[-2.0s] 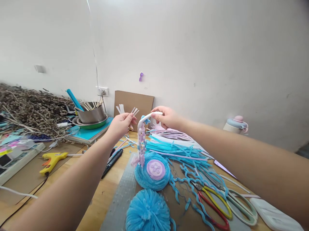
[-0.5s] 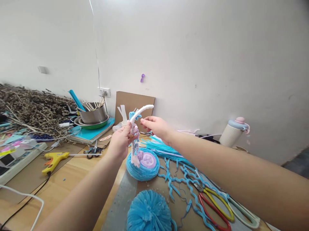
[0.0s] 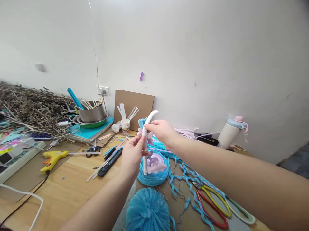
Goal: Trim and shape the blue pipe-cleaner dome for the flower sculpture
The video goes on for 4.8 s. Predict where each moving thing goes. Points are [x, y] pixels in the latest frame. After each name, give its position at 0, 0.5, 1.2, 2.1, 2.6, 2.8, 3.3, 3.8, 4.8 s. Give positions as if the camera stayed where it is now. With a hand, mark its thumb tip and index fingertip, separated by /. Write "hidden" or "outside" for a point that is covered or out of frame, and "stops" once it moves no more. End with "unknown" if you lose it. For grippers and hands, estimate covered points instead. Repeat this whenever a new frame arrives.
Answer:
pipe-cleaner stand with white curved stem and blue round base: [146, 157] [146, 155] [146, 155] [146, 154] [148, 156] [148, 156] [148, 156] [147, 157] [138, 151]
right hand: [145, 126]/[145, 130] [142, 131]/[145, 131] [155, 108]/[157, 116] [153, 107]/[159, 114] [145, 131]/[146, 129] [143, 132]/[145, 130] [144, 134]/[145, 130] [143, 137]/[144, 132] [162, 109]/[160, 120]

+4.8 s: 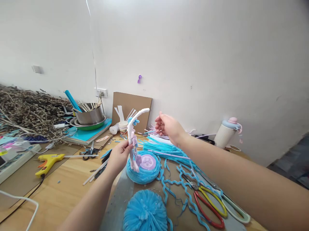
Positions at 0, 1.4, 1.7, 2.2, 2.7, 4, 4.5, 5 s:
left hand: [134, 144]/[135, 148] [139, 114]/[139, 116] [141, 114]/[139, 117] [141, 115]/[140, 116] [139, 114]/[138, 116] [139, 112]/[138, 115] stops
right hand: [158, 112]/[157, 122] [143, 109]/[143, 114] [145, 109]/[146, 114] [145, 110]/[146, 115] [144, 108]/[143, 116] [142, 110]/[139, 114] stops

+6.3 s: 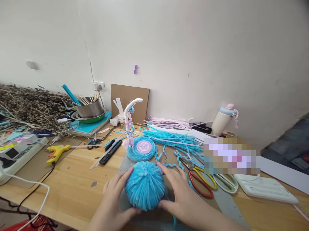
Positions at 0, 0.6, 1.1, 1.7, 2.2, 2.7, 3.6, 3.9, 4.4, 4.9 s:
blue pipe-cleaner dome with wavy strands: [145, 185] [137, 155] [157, 122] [143, 113] [145, 113] [149, 115] [147, 181] [148, 184] [147, 188] [147, 188]
left hand: [133, 205]/[132, 171] [121, 160]/[125, 152] [139, 134]/[134, 118] [137, 99]/[138, 99] [140, 100]/[142, 100] [141, 102]/[139, 102] [138, 104]/[137, 109] [138, 105]/[138, 108] [136, 105]/[137, 106] [140, 107]/[139, 110]
right hand: [162, 207]/[158, 166] [177, 157]/[165, 158] [169, 121]/[163, 119] [151, 112]/[147, 111] [154, 112]/[149, 110] [156, 116]/[153, 114] [159, 174]/[156, 176] [164, 183]/[163, 183] [146, 98]/[144, 107] [140, 105]/[140, 106]

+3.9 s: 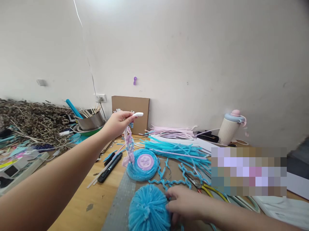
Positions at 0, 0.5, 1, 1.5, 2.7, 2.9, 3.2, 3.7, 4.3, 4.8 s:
pipe-cleaner stand with white curved stem and blue round base: [130, 148] [130, 149] [128, 149] [128, 149] [140, 148] [140, 143] [147, 149] [153, 158] [155, 165] [154, 165]
blue pipe-cleaner dome with wavy strands: [149, 209] [149, 217] stops
left hand: [136, 117]/[137, 120] [133, 118]/[135, 118] [138, 119]/[138, 122] [122, 129]/[124, 126] [129, 152]/[130, 155] [133, 142]/[133, 144] [139, 146]/[141, 149] [202, 228]/[199, 205] [198, 219]/[214, 227] [198, 218]/[214, 230]
right hand: [168, 208]/[167, 208] [144, 110]/[143, 119] [138, 117]/[138, 119] [140, 116]/[139, 118] [180, 135]/[185, 143] [190, 137]/[193, 147] [200, 163]/[202, 175] [206, 206]/[201, 220] outside outside

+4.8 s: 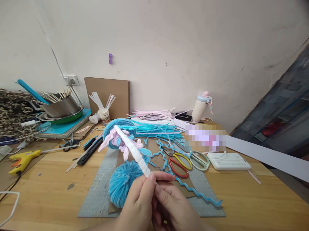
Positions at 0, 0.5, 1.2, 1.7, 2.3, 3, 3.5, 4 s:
pipe-cleaner stand with white curved stem and blue round base: [126, 141] [126, 141] [122, 136] [114, 127] [110, 127] [118, 132] [114, 132] [118, 133]
left hand: [156, 172]/[170, 179] [156, 172]/[167, 178] [146, 173]/[155, 168] unknown
right hand: [154, 182]/[150, 206] [154, 180]/[153, 201] [150, 167]/[145, 179] [144, 136]/[139, 143] [143, 112]/[133, 124] [133, 99]/[130, 108] [114, 89]/[116, 102] [133, 124]/[137, 131]

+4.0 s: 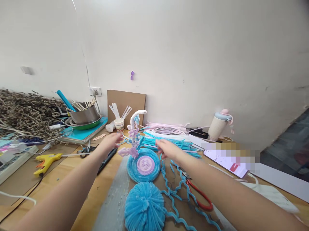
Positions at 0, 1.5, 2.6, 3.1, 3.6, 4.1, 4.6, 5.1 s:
pipe-cleaner stand with white curved stem and blue round base: [135, 144] [144, 153] stops
left hand: [124, 134]/[124, 133] [130, 190]/[136, 174] unknown

